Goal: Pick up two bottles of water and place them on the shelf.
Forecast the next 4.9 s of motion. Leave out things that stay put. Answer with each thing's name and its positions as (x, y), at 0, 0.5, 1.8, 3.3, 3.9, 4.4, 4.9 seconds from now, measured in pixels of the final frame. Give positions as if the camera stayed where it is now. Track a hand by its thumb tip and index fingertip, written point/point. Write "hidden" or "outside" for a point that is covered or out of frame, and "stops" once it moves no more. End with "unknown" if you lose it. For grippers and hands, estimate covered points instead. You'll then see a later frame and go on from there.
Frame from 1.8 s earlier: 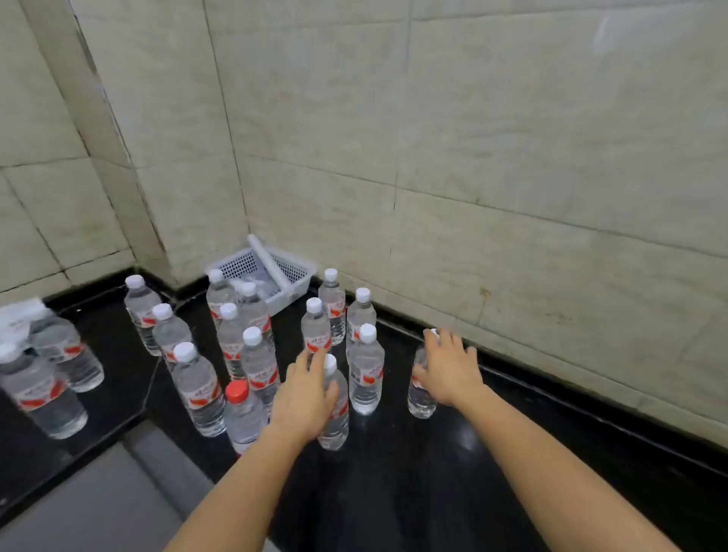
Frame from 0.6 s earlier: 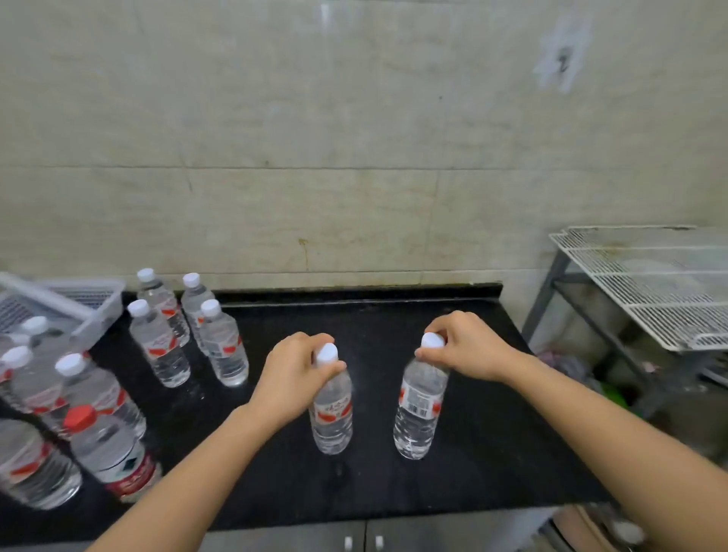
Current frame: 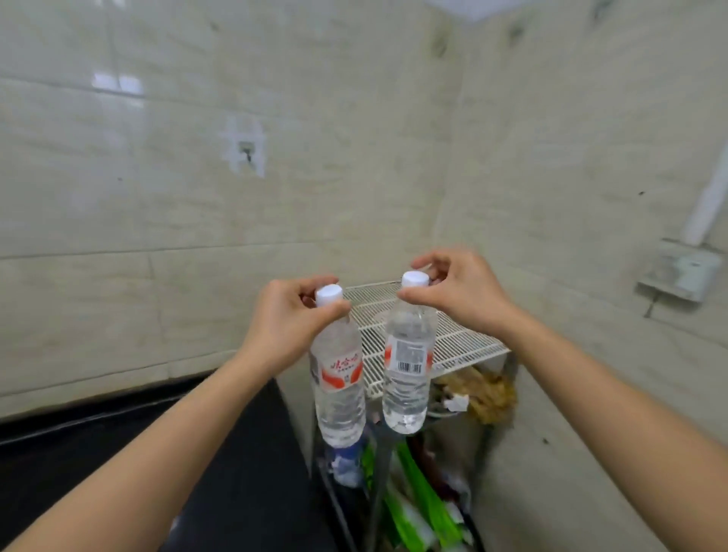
white-capped water bottle: (338, 370) (435, 289) (417, 253) stops
white-capped water bottle: (408, 356) (484, 289) (436, 250) stops
left hand: (351, 305)/(350, 285) (450, 246)/(431, 227) (425, 228)/(421, 224) (428, 226)/(422, 219) (429, 224)/(420, 222) (423, 228)/(411, 215) (354, 290)/(341, 281)
right hand: (396, 294)/(407, 270) (477, 251)/(484, 242) (429, 224)/(432, 223) (443, 234)/(434, 229) (434, 240)/(436, 227) (442, 235)/(446, 220) (375, 297)/(369, 284)

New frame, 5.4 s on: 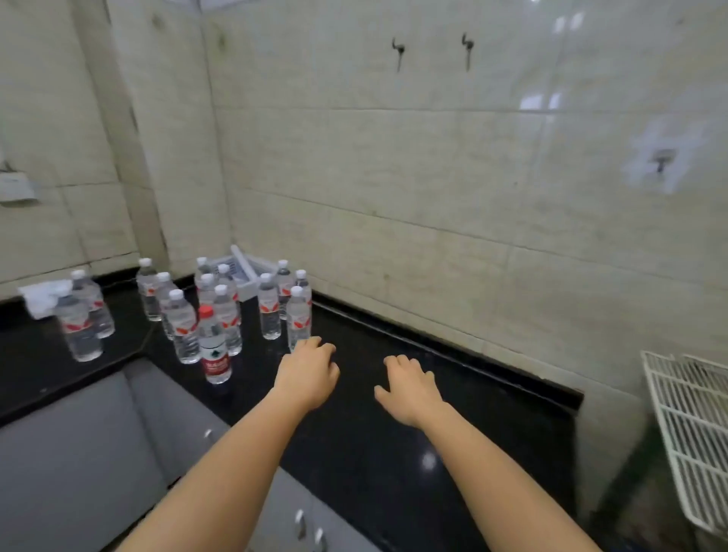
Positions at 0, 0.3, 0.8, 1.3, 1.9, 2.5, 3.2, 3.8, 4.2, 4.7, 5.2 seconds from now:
white-capped water bottle: (183, 328) (183, 328) (183, 328) (183, 328) (182, 333) (315, 394) (719, 398) outside outside outside outside
red-capped water bottle: (213, 346) (213, 346) (213, 346) (213, 346) (217, 354) (343, 426) outside outside outside outside outside
left hand: (335, 360)/(333, 343) (178, 356)/(180, 350) (151, 321)/(155, 317) (176, 297)/(176, 282) (183, 312)/(185, 308) (316, 358)/(320, 353) outside outside outside outside outside
right hand: (377, 384)/(387, 358) (238, 368)/(253, 348) (193, 325)/(204, 312) (193, 314)/(203, 302) (204, 330)/(213, 329) (330, 384)/(342, 382) outside outside outside outside outside

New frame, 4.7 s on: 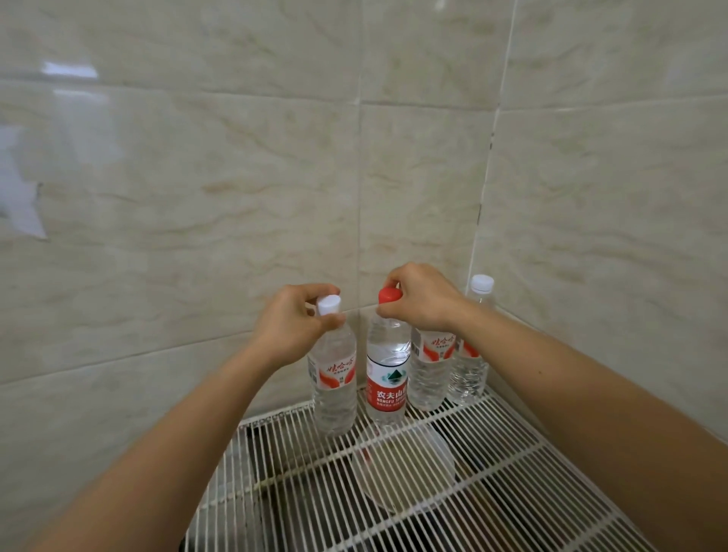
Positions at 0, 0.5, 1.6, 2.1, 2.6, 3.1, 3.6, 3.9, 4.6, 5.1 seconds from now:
white-capped water bottle: (333, 369) (351, 365) (355, 358) stops
red-capped water bottle: (388, 361) (395, 359) (398, 350) stops
left hand: (346, 314)/(339, 288) (364, 307)/(358, 283) (333, 345)/(313, 305) outside unknown
right hand: (375, 310)/(384, 299) (385, 309)/(393, 300) (386, 300)/(395, 271) outside unknown

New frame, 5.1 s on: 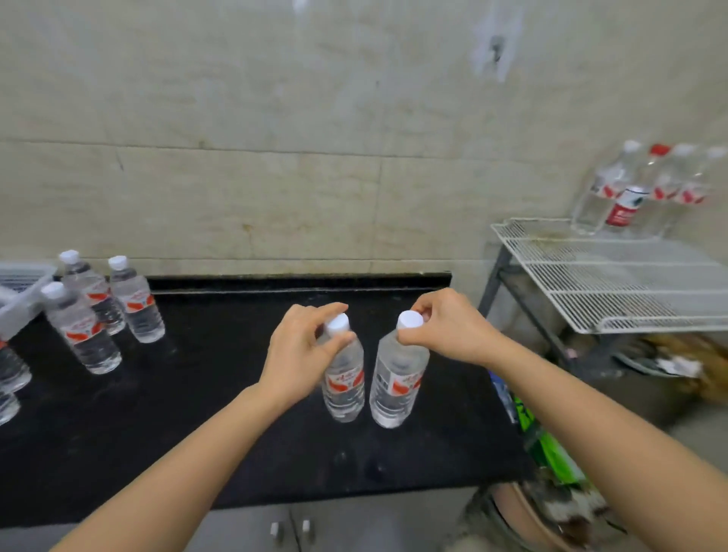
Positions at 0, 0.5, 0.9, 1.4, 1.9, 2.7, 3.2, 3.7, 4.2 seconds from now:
white-capped water bottle: (342, 371) (607, 262) (698, 225) (714, 197) (699, 201) (710, 198) (708, 201) (709, 201) (723, 197)
white-capped water bottle: (398, 372) (686, 264) outside outside outside (726, 206) (724, 207) (725, 207) outside
left hand: (352, 330)/(346, 299) (654, 188)/(636, 161) outside outside outside/(722, 154) outside outside outside (727, 166)/(705, 159)
right hand: (396, 336)/(411, 334) (723, 191)/outside outside outside outside outside outside outside outside

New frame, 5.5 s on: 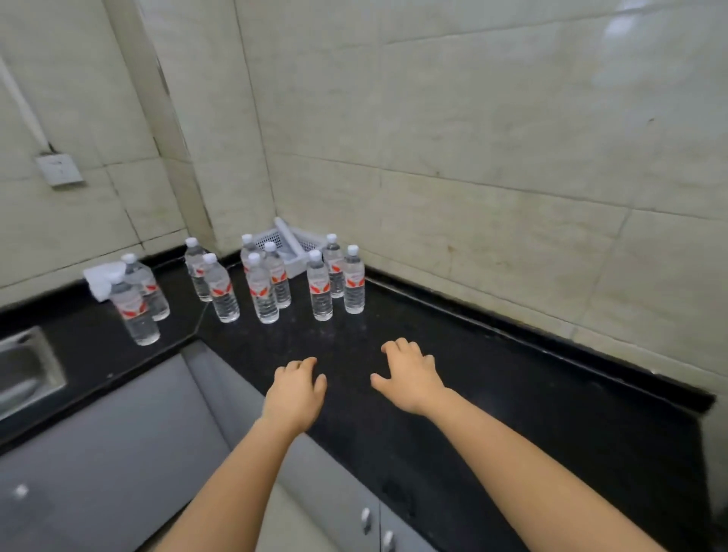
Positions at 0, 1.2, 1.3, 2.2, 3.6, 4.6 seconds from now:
white-capped water bottle: (320, 286) (320, 286) (320, 284) (325, 308) outside outside
white-capped water bottle: (354, 280) (354, 280) (350, 282) (367, 328) outside outside
left hand: (320, 370)/(310, 353) (317, 253)/(318, 246) (317, 254)/(319, 248) (338, 281)/(335, 279) outside outside
right hand: (372, 371)/(384, 347) (343, 254)/(355, 242) (345, 253)/(353, 244) (361, 290)/(367, 292) outside outside

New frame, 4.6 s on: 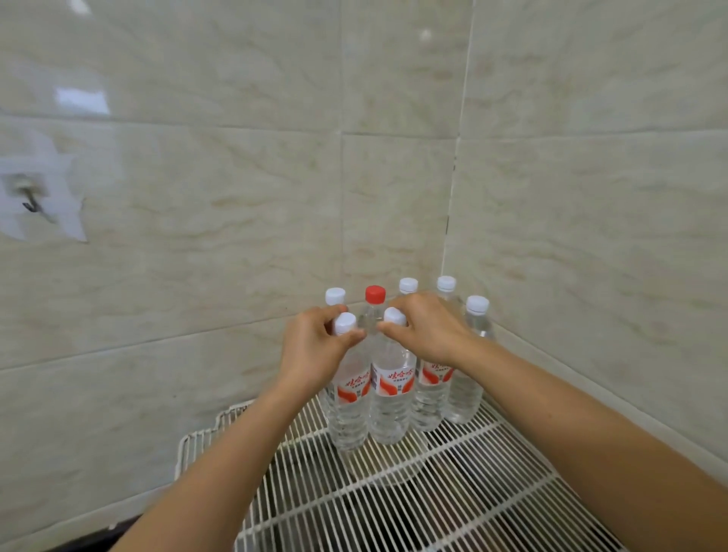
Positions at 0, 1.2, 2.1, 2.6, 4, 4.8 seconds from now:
white-capped water bottle: (349, 384) (370, 388) (299, 481) hidden hidden hidden
left hand: (366, 330)/(357, 327) (370, 345)/(356, 310) outside unknown
right hand: (377, 321)/(402, 332) (394, 330)/(393, 312) outside unknown

